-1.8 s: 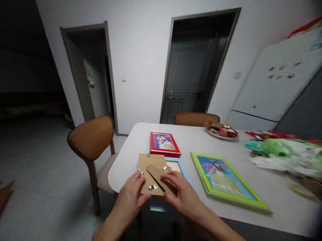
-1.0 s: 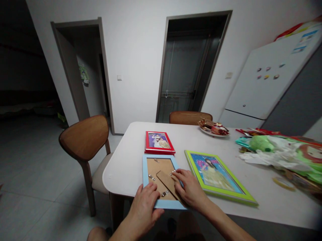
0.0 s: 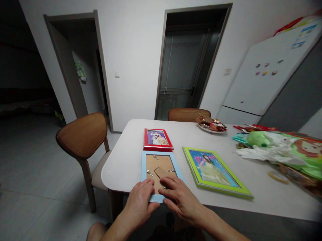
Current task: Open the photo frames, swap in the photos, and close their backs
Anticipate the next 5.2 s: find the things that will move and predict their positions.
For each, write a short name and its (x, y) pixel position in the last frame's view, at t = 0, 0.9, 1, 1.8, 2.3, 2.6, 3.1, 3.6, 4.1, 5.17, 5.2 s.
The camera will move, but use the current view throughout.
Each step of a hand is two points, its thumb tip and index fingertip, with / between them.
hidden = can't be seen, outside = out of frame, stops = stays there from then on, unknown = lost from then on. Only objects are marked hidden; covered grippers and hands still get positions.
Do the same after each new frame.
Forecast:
light blue photo frame: (162, 175) (161, 180) (161, 180) (165, 167) (156, 151) (179, 161) (219, 167) (215, 168) stops
brown backing board with stand: (161, 173) (160, 179) (160, 180) (165, 166) hidden hidden hidden hidden hidden hidden hidden
larger red photo frame: (157, 138) (157, 138) (157, 138) (157, 138) (157, 138) (157, 138) (157, 138) (157, 138) (156, 144) (158, 180) (158, 180)
left hand: (156, 205)/(156, 191) (156, 212)/(156, 191) (155, 212)/(156, 189) (158, 189)/(165, 186) (150, 165)/(150, 157) (174, 167)/(167, 155) (204, 182)/(204, 172) (162, 164)/(158, 156) (149, 154)/(150, 155) (175, 210)/(181, 200) (175, 210)/(181, 201)
right hand: (165, 201)/(159, 195) (155, 159)/(155, 161) (155, 157)/(156, 160) (189, 158)/(185, 154) (169, 164)/(163, 161) (190, 172)/(189, 161) (233, 167)/(229, 161) (173, 153)/(171, 146) (157, 156)/(155, 153) (172, 178)/(171, 164) (172, 178)/(171, 164)

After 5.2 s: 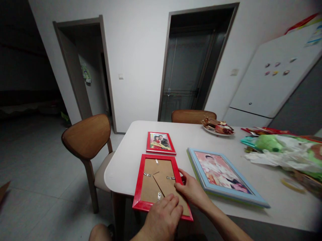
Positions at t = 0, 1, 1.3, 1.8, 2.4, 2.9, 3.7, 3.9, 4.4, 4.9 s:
brown backing board with stand: (161, 182) (160, 178) (160, 178) (161, 180) (160, 182) (160, 180) (122, 174) stops
purple wedding photo with cream back: hidden hidden hidden hidden hidden hidden (162, 180) (164, 180) (161, 173) (136, 173)
left hand: (179, 217)/(186, 207) (159, 217)/(156, 202) (158, 216)/(156, 199) (159, 217)/(156, 201) (159, 217)/(157, 200) (158, 215)/(157, 197) (114, 175)/(113, 165) (114, 175)/(113, 166) (177, 202)/(178, 177) (123, 177)/(121, 166)
right hand: (176, 182)/(175, 168) (166, 193)/(158, 190) (160, 196)/(157, 199) (147, 171)/(147, 173) (158, 164)/(155, 159) (166, 188)/(162, 175) (176, 179)/(175, 168) (179, 176)/(177, 163) (175, 167)/(177, 155) (180, 173)/(180, 162)

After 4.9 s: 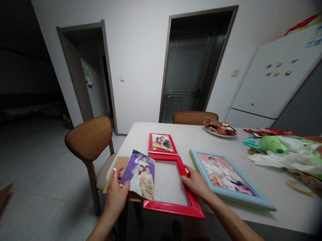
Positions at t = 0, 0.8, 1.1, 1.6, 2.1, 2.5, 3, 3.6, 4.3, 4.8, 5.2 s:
larger red photo frame: (170, 184) (171, 183) (171, 183) (171, 183) (171, 183) (171, 183) (171, 183) (171, 183) (171, 183) (171, 183) (165, 179)
brown backing board with stand: (120, 170) (120, 170) (120, 170) (120, 170) (120, 170) (120, 170) (120, 170) (126, 177) (157, 178) (170, 179) (165, 178)
purple wedding photo with cream back: (140, 175) (143, 177) (146, 163) (173, 177) (169, 176) (173, 178) (171, 178) (171, 180) (171, 180) hidden hidden
left hand: (127, 179)/(124, 168) (145, 202)/(151, 182) (143, 182)/(148, 165) (155, 180)/(149, 166) (160, 201)/(163, 187) (160, 201)/(163, 188) (161, 201)/(163, 189) (120, 201)/(123, 181) (155, 199)/(156, 181) (167, 203)/(166, 188) (162, 212)/(165, 198)
right hand: (184, 175)/(183, 164) (155, 178)/(155, 163) (154, 164)/(156, 150) (180, 172)/(174, 158) (179, 170)/(173, 161) (183, 172)/(177, 162) (179, 171)/(174, 165) (151, 181)/(149, 174) (178, 195)/(169, 179) (184, 198)/(177, 187) (177, 193)/(173, 185)

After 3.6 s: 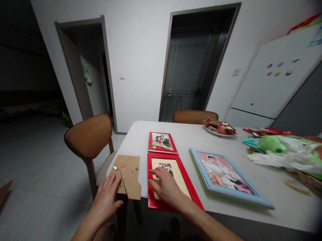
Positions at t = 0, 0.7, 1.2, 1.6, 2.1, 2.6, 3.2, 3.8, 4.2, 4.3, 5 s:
larger red photo frame: (171, 181) (171, 181) (171, 181) (164, 178) (166, 178) (163, 177) (164, 179) (164, 186) (165, 187) (166, 187) (207, 161)
brown backing board with stand: (126, 175) (158, 177) (170, 178) (164, 176) (165, 177) (162, 175) (164, 177) (162, 184) (164, 185) (164, 185) hidden
purple wedding photo with cream back: (170, 178) (170, 178) hidden hidden hidden hidden hidden hidden hidden hidden (203, 160)
left hand: (119, 199)/(122, 179) (154, 198)/(156, 180) (166, 202)/(165, 187) (161, 210)/(164, 196) (164, 209)/(161, 198) (162, 208)/(159, 197) (161, 210)/(159, 199) (162, 221)/(159, 207) (162, 225)/(160, 204) (161, 222)/(159, 203) (201, 183)/(180, 153)
right hand: (150, 180)/(148, 172) (177, 193)/(168, 177) (183, 196)/(176, 185) (176, 192)/(172, 183) (175, 174)/(170, 172) (170, 188)/(163, 187) (159, 178)/(153, 176) (158, 164)/(157, 166) (159, 158)/(161, 161) (168, 155)/(167, 156) (205, 163)/(202, 158)

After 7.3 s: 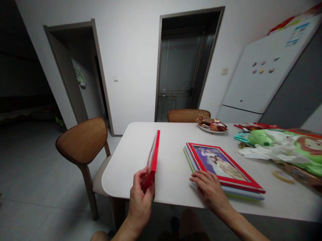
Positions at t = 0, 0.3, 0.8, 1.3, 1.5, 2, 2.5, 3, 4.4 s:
smaller red photo frame: (153, 157) (145, 170) (153, 175) (154, 175) (155, 177) (154, 177) (155, 179) (157, 180) (163, 178)
brown backing board with stand: hidden (145, 170) (151, 174) (152, 173) (153, 176) (151, 176) (153, 178) (154, 178) (116, 178)
colorful couple photo with white back: (151, 154) hidden hidden hidden hidden hidden hidden hidden (163, 177)
left hand: (150, 183)/(146, 171) (137, 183)/(125, 170) (140, 197)/(137, 183) (146, 203)/(148, 194) (146, 206)/(147, 197) (147, 207)/(148, 195) (147, 209)/(149, 199) (148, 208)/(150, 197) (127, 178)/(126, 167)
right hand: (199, 185)/(190, 180) (181, 182)/(175, 174) (163, 189)/(159, 181) (156, 181)/(152, 181) (165, 171)/(161, 172) (147, 171)/(146, 171) (150, 163)/(149, 161) (155, 170)/(154, 164) (175, 171)/(174, 159)

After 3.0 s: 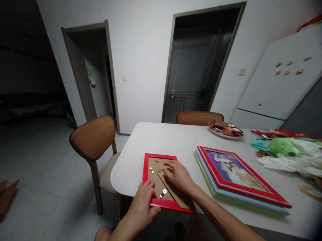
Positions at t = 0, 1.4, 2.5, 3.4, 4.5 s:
smaller red photo frame: (166, 181) (172, 180) (173, 183) stops
brown backing board with stand: (165, 179) (127, 175) (124, 174) stops
colorful couple photo with white back: hidden (171, 178) (144, 176) (145, 158) (173, 177)
left hand: (157, 208)/(159, 198) (136, 177)/(135, 165) (129, 186)/(129, 178) (143, 168)/(144, 158) (160, 197)/(164, 184)
right hand: (164, 171)/(162, 165) (186, 174)/(184, 162) (187, 177)/(185, 170) (157, 162)/(158, 155) (180, 168)/(175, 164)

